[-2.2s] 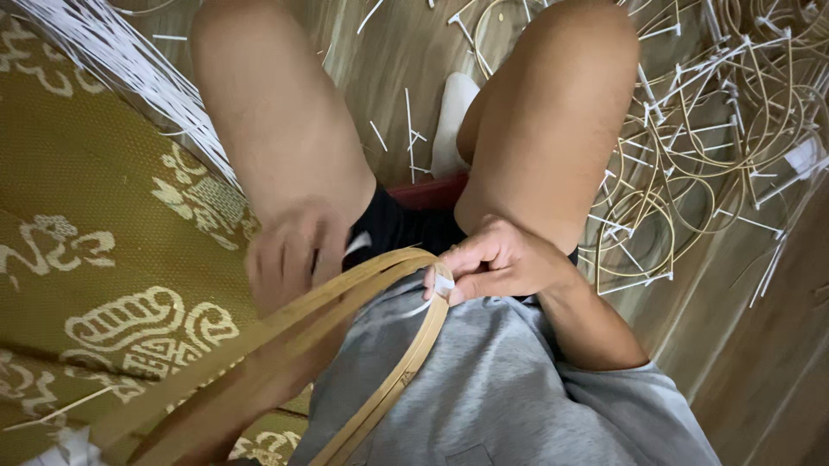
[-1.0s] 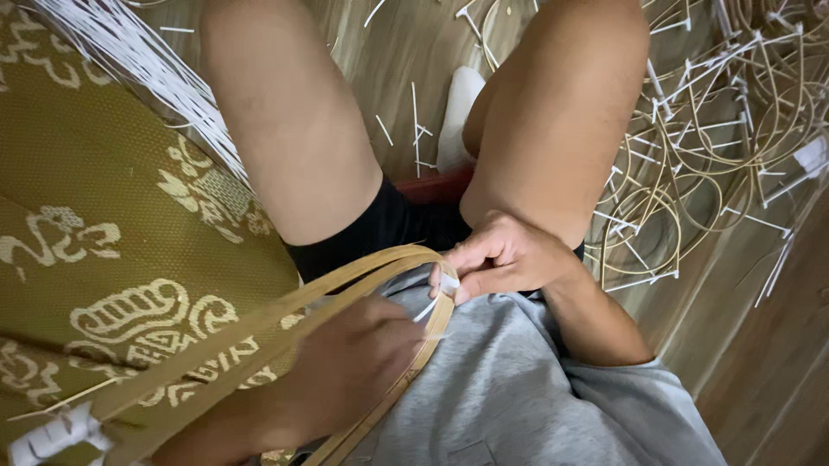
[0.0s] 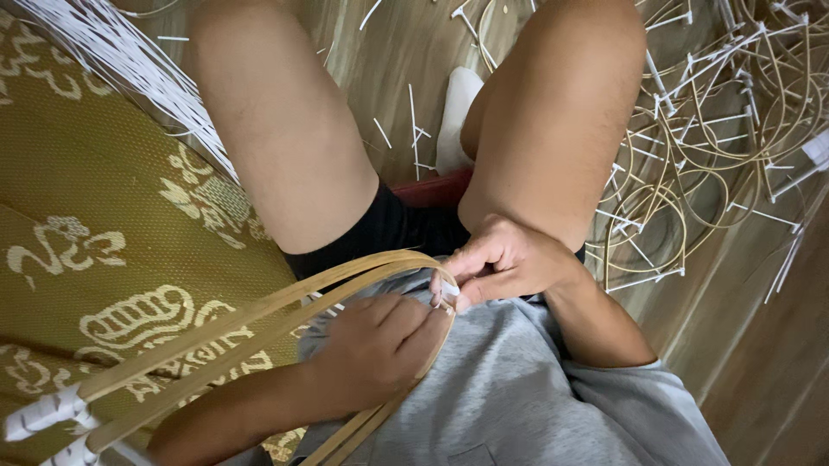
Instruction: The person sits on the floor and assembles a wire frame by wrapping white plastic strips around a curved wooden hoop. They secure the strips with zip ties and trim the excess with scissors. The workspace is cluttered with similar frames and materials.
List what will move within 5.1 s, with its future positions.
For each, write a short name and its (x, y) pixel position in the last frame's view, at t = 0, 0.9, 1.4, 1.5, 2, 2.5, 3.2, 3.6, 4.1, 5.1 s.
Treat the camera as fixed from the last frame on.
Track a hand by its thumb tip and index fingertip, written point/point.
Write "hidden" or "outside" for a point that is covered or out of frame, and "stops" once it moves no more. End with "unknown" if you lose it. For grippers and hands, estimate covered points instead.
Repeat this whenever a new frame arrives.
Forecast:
arched bamboo frame with white crossbars: (337, 281) (332, 271) (330, 277) (328, 278) (325, 278) (325, 275) (321, 276) (321, 280) (325, 292) (315, 306)
white plastic strip: (435, 300) (433, 295) (432, 299) (430, 299) (427, 293) (428, 290) (427, 283) (438, 284) (419, 314) (191, 230)
left hand: (436, 334)/(446, 311) (449, 315)/(450, 299) (442, 319)/(443, 319) (443, 317)/(445, 313) (434, 311)/(433, 311) (438, 330)/(432, 317) (434, 319)/(437, 303) (427, 298)/(434, 283) (375, 283)/(367, 276) (244, 148)/(233, 156)
right hand: (461, 305)/(437, 290) (459, 302)/(439, 286) (460, 304)/(436, 288) (459, 305)/(436, 290) (455, 305)/(433, 289) (456, 305)/(436, 290) (448, 299)/(430, 281) (449, 299)/(425, 283) (444, 301)/(424, 289) (443, 308)/(424, 292)

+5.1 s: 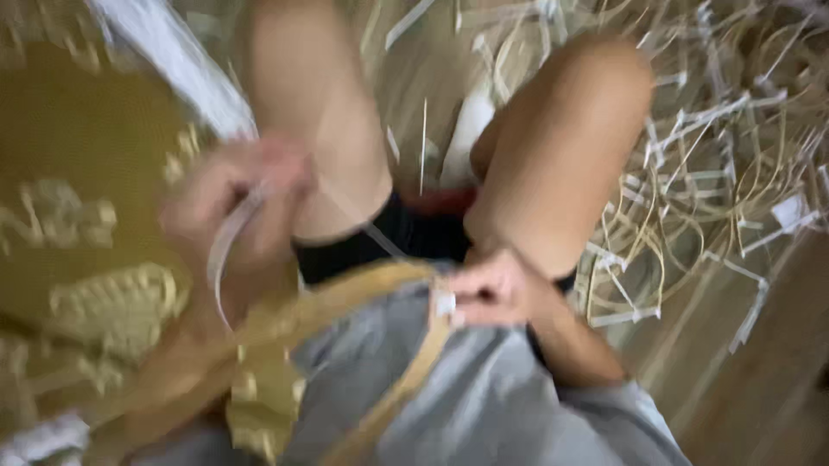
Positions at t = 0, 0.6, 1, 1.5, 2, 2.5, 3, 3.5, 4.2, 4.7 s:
arched bamboo frame with white crossbars: (330, 300) (346, 280) (202, 216) (206, 41) (527, 96) (491, 92) (488, 75) (503, 67) (489, 79) (473, 97)
white plastic strip: (253, 201) (344, 249) (149, 163) (358, 207) (476, 227) (442, 229) (421, 227) (419, 237) (419, 243) (522, 230)
black scissors: hidden hidden (689, 155) (689, 155) (591, 132) (585, 127) (725, 177) (636, 293) (633, 294) (640, 289)
left hand: (313, 134)/(302, 139) (417, 265)/(429, 268) (297, 181)/(311, 193) (375, 221)/(363, 194) (512, 268)/(536, 242) (538, 247)/(554, 221) (535, 237)/(544, 216) (519, 226)/(536, 213) (533, 234)/(535, 224) (527, 231)/(527, 231)
right hand: (452, 316)/(436, 298) (452, 314)/(432, 300) (545, 275)/(529, 217) (572, 174)/(572, 166) (526, 174)/(539, 154) (523, 167)/(545, 156) (586, 240)/(601, 242) (511, 331)/(530, 327) (502, 321)/(508, 320) (516, 305)/(518, 311)

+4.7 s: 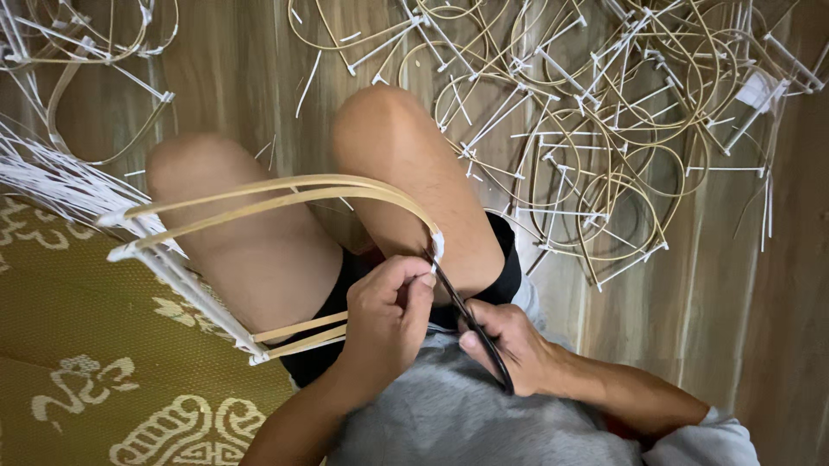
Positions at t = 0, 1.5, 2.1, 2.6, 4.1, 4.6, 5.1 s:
arched bamboo frame with white crossbars: (317, 188) (385, 229) (400, 270) (399, 217) outside outside (355, 6)
white plastic strip: (421, 274) (362, 389) (519, 397) (621, 291) (489, 229) (361, 22) (356, 127)
black scissors: (471, 324) (532, 247) (582, 340) (582, 340) (582, 340) hidden hidden
left hand: (425, 274)/(427, 272) (359, 362)/(362, 361) (485, 425)/(477, 398) (316, 328)/(319, 318) (16, 266)/outside outside (310, 26)/(325, 40)
right hand: (461, 337)/(474, 339) (543, 224)/(549, 216) (518, 392)/(517, 373) outside (540, 251)/(521, 246) (344, 75)/(335, 10) (349, 132)/(360, 128)

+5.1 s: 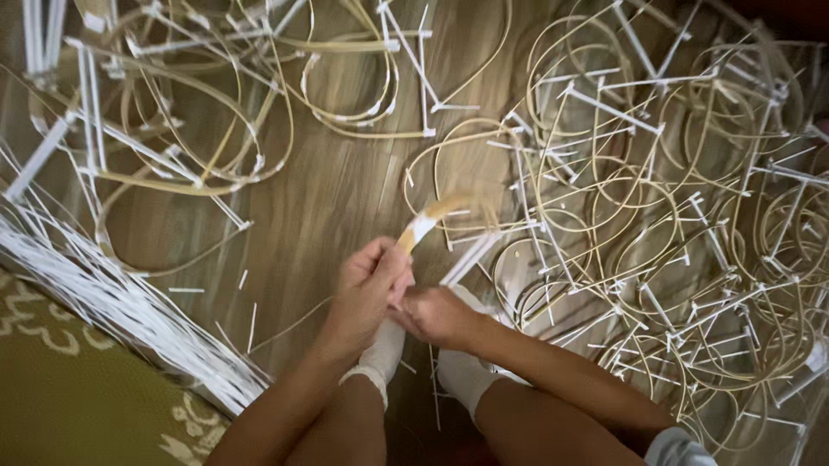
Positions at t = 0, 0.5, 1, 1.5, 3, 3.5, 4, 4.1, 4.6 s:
arched bamboo frame with white crossbars: (440, 214) (426, 225) (405, 180) (398, 158) (432, 218) (434, 221) (437, 229) (438, 228) (455, 226)
white plastic strip: (399, 308) (411, 307) (400, 286) (403, 273) (416, 258) (418, 263) stops
left hand: (398, 248)/(408, 264) (393, 259)/(398, 275) (363, 228)/(378, 244) (347, 208)/(361, 233) (395, 253)/(395, 267) (394, 255)/(395, 270) (394, 261)/(400, 276) (392, 260)/(399, 276) (404, 256)/(410, 271)
right hand: (391, 313)/(402, 310) (397, 312)/(396, 308) (397, 297)/(379, 284) (397, 288)/(377, 269) (433, 270)/(428, 273) (433, 270)/(431, 275) (434, 272)/(432, 274) (435, 273)/(431, 273) (445, 259)/(430, 262)

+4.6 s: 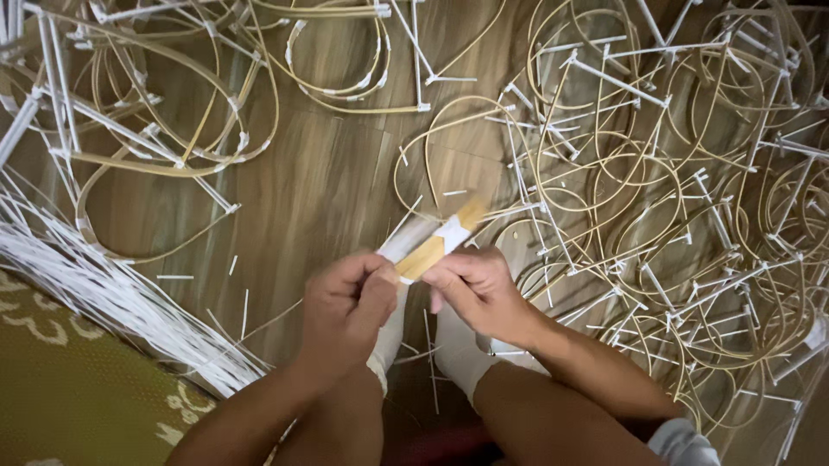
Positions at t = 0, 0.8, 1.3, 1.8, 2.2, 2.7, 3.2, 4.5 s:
arched bamboo frame with white crossbars: (440, 241) (478, 281) (441, 249) (394, 240) (382, 206) (354, 205) (412, 222) (424, 230)
white plastic strip: (408, 280) (420, 272) (388, 259) (391, 269) (408, 278) (402, 275) (397, 275) (382, 278)
left hand: (388, 273)/(395, 288) (427, 290)/(430, 312) (392, 276)/(401, 293) (425, 299)/(428, 294) (340, 241)/(346, 259) (323, 248)/(328, 255) (376, 270)/(379, 280) (406, 292)/(411, 283)
right hand: (432, 273)/(416, 276) (414, 254)/(403, 253) (427, 300)/(419, 270) (409, 297)/(399, 279) (449, 318)/(433, 317) (467, 321)/(459, 320) (393, 298)/(388, 282) (442, 332)/(436, 281)

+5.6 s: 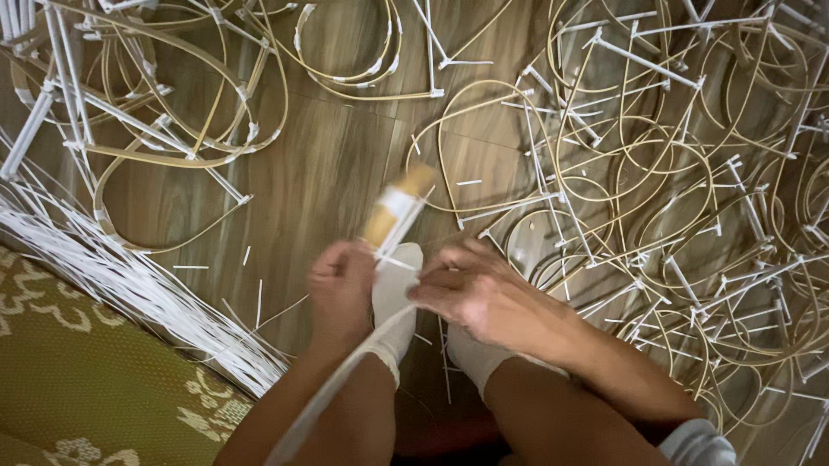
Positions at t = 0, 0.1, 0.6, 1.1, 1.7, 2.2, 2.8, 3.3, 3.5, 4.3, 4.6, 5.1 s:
arched bamboo frame with white crossbars: (395, 211) (340, 195) (442, 232) (515, 292) (411, 216) (431, 200) (423, 209) (433, 213) (436, 216) (458, 230) (430, 204) (419, 240)
white plastic strip: (389, 324) (407, 260) (432, 287) (448, 276) (407, 271) (449, 271) (437, 275) (414, 272) (411, 270) (398, 270) (354, 236) (401, 299)
left hand: (359, 253)/(366, 266) (322, 246)/(330, 256) (417, 271)/(406, 291) (463, 312)/(463, 333) (443, 291)/(447, 284) (427, 262)/(413, 263) (410, 262)/(399, 270) (418, 272)/(393, 285) (416, 277)/(392, 288) (425, 291)/(429, 281) (431, 296)/(438, 289) (393, 264)/(400, 283)
right hand: (444, 308)/(420, 293) (473, 312)/(444, 288) (441, 318)/(428, 287) (441, 259)/(442, 253) (447, 309)/(436, 271) (476, 290)/(470, 295) (464, 314)/(456, 298) (429, 300)/(422, 267) (430, 296)/(426, 287) (442, 296)/(437, 273) (425, 313)/(414, 288) (420, 295)/(420, 295)

